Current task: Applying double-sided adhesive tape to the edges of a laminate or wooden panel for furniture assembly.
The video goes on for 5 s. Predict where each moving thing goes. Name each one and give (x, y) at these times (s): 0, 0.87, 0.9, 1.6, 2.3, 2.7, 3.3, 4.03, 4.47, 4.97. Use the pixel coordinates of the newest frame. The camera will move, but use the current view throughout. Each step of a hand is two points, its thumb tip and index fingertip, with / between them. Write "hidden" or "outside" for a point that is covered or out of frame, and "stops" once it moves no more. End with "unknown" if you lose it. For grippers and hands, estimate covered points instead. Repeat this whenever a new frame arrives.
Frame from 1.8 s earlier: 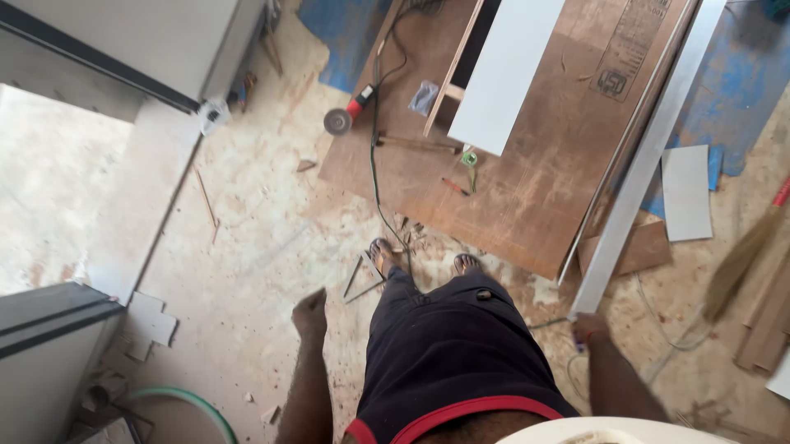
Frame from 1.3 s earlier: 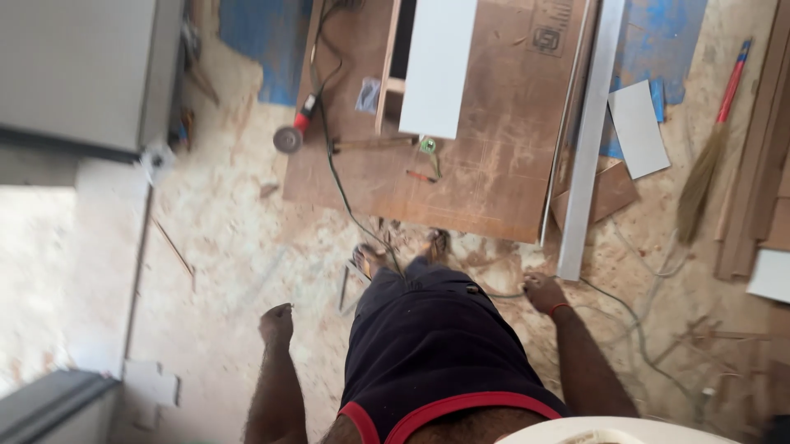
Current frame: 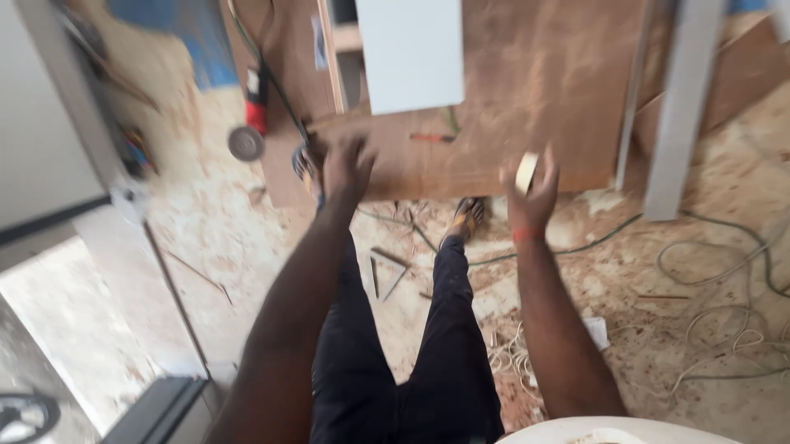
roll of cream adhesive tape: (527, 173) (465, 103) (466, 103) (461, 106) (379, 146) (375, 135) (377, 127) (380, 148) (440, 133) (444, 122)
long white laminate panel: (412, 54) (397, 91) (397, 90) (399, 97) (401, 89) stops
left hand: (373, 153)/(362, 139) (381, 111)/(368, 98) (381, 111)/(368, 98) (383, 108)/(372, 102) (384, 160)/(376, 139) (376, 112)/(370, 110) (373, 98)/(366, 104) (378, 112)/(383, 103) (445, 133)/(436, 116) unknown
right hand: (501, 172)/(546, 145) (449, 102)/(482, 85) (449, 102)/(481, 85) (449, 98)/(476, 85) (375, 155)/(398, 127) (373, 129)/(375, 125) (382, 114)/(380, 118) (394, 131)/(386, 131) (434, 142)/(461, 121) (453, 105)/(446, 108)

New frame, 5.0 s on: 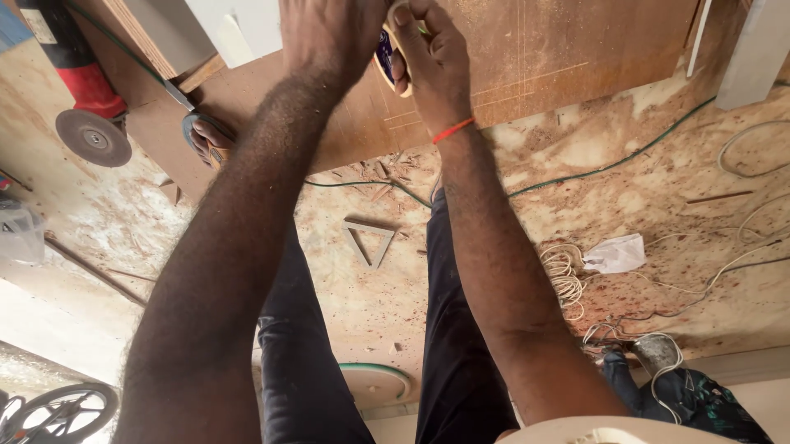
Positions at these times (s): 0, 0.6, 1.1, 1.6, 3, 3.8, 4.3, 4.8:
roll of cream adhesive tape: (391, 54) (399, 47) (411, 69) (409, 20) hidden (364, 114) (374, 93) (404, 14)
long white laminate panel: (242, 25) (242, 25) (242, 25) (242, 25) (242, 25) (242, 25) (242, 25) outside
right hand: (403, 12)/(390, 18) (400, 14)/outside (441, 27)/(415, 15) outside (324, 44)/(314, 43) (373, 87)/(363, 77) (373, 87)/(378, 44) outside

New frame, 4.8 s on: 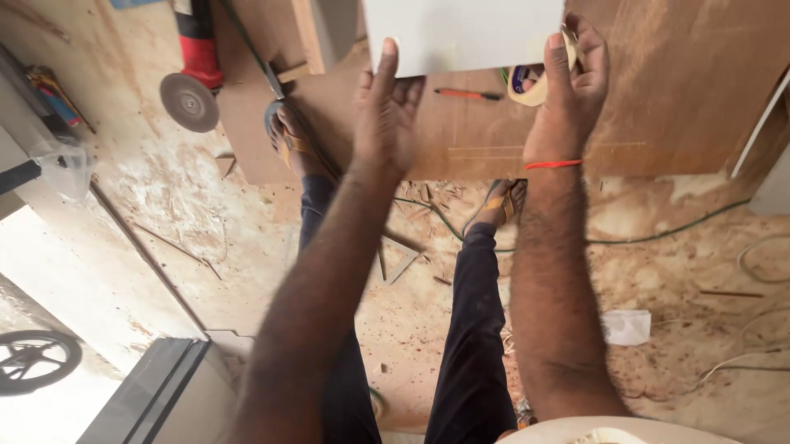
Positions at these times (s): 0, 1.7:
roll of cream adhesive tape: (541, 69) (471, 100)
long white laminate panel: (464, 32) (489, 58)
right hand: (559, 41)/(580, 18) (481, 74)/(468, 81)

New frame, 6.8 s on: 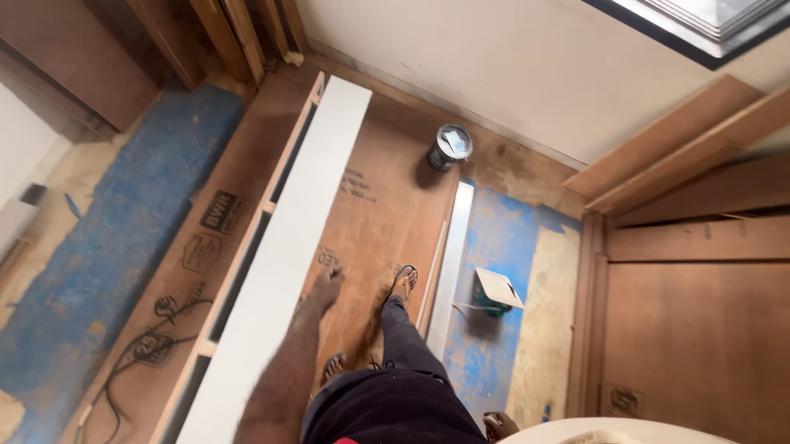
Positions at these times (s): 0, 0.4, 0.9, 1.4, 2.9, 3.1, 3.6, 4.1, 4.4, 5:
roll of cream adhesive tape: (496, 424) (510, 294) (477, 129) (443, 16) (330, 60) (328, 57) (323, 55) (325, 55) (348, 47) (326, 52)
long white laminate panel: (281, 259) (281, 259) (281, 259) (281, 259) (335, 76) (335, 76) (335, 75) (335, 76) (321, 58) (321, 58)
left hand: (343, 275)/(339, 273) (318, 286)/(317, 293) (369, 193)/(367, 202) (355, 63)/(357, 73) (352, 88)/(356, 93) (352, 87)/(360, 91) (357, 79)/(364, 85) (357, 76)/(362, 81) (345, 38)/(339, 53) (322, 61)/(323, 63)
right hand: (476, 428)/(476, 423) (500, 289)/(497, 291) (468, 131)/(467, 128) (438, 20)/(437, 21) (327, 65)/(327, 67) (326, 62)/(326, 63) (324, 64)/(319, 59) (327, 66)/(323, 61) (352, 42)/(337, 46) (324, 52)/(327, 56)

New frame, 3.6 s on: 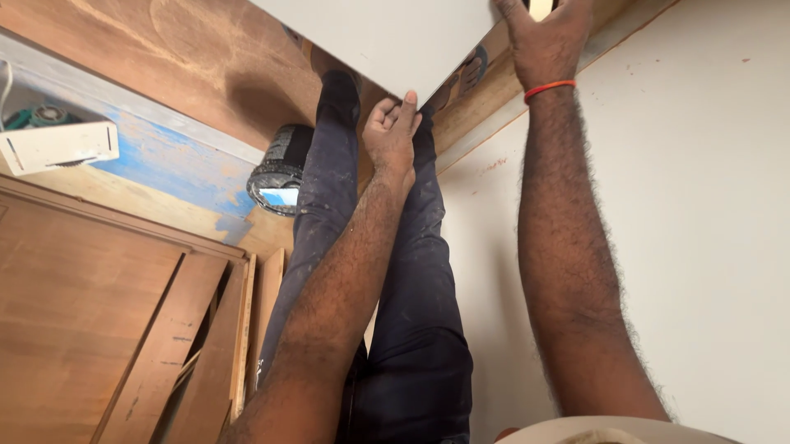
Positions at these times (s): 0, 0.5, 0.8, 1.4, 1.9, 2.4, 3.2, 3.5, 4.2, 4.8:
roll of cream adhesive tape: (541, 9) (542, 15) (495, 121) (533, 28) (532, 41) (523, 47) (509, 57) (474, 135) (442, 119) (445, 132)
long white laminate panel: (383, 35) (377, 37) (389, 9) stops
left hand: (411, 95)/(403, 100) (412, 99)/(405, 104) (491, 143)/(470, 87) outside outside (484, 29)/outside (462, 27)/outside (471, 156)/(464, 124) (416, 100)/(365, 78) (425, 94)/(440, 70)
right hand: outside (497, 6)/outside (497, 143)/(525, 81) (530, 21)/(522, 26) (525, 27)/(513, 31) (503, 20)/(489, 27) (530, 27)/(505, 21) (475, 157)/(510, 101) (434, 112)/(436, 116) (439, 100)/(432, 93)

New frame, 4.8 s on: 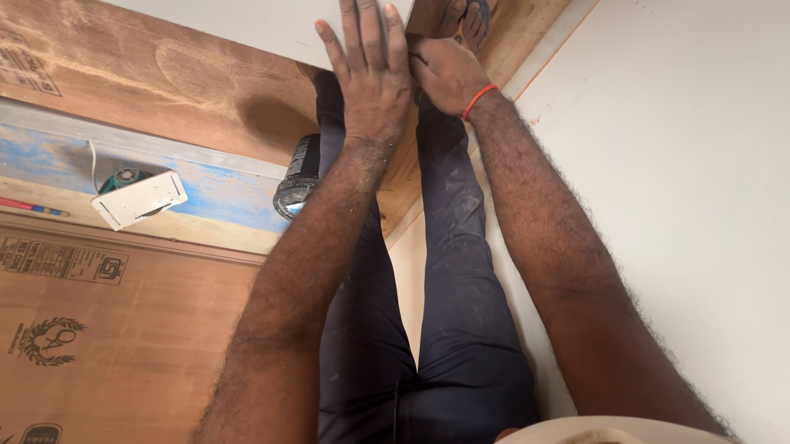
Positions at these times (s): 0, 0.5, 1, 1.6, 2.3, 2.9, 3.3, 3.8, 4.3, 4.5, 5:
roll of cream adhesive tape: (423, 92) (430, 104) (436, 78) (435, 32) (435, 46) (435, 60) (447, 26) hidden hidden hidden hidden
left hand: (388, 52)/(385, 14) (376, 46)/(401, 9) (423, 69)/(408, 67) outside (416, 11)/outside (441, 81)/(420, 54) (402, 3)/(386, 2) outside outside outside outside
right hand: (406, 55)/(401, 49) (435, 64)/(424, 80) (430, 88)/(428, 27) (418, 17)/(415, 20) (253, 34)/(244, 22) (444, 95)/(445, 12) (416, 13)/(425, 19) (417, 11)/(421, 10) outside outside (457, 20)/(438, 34)

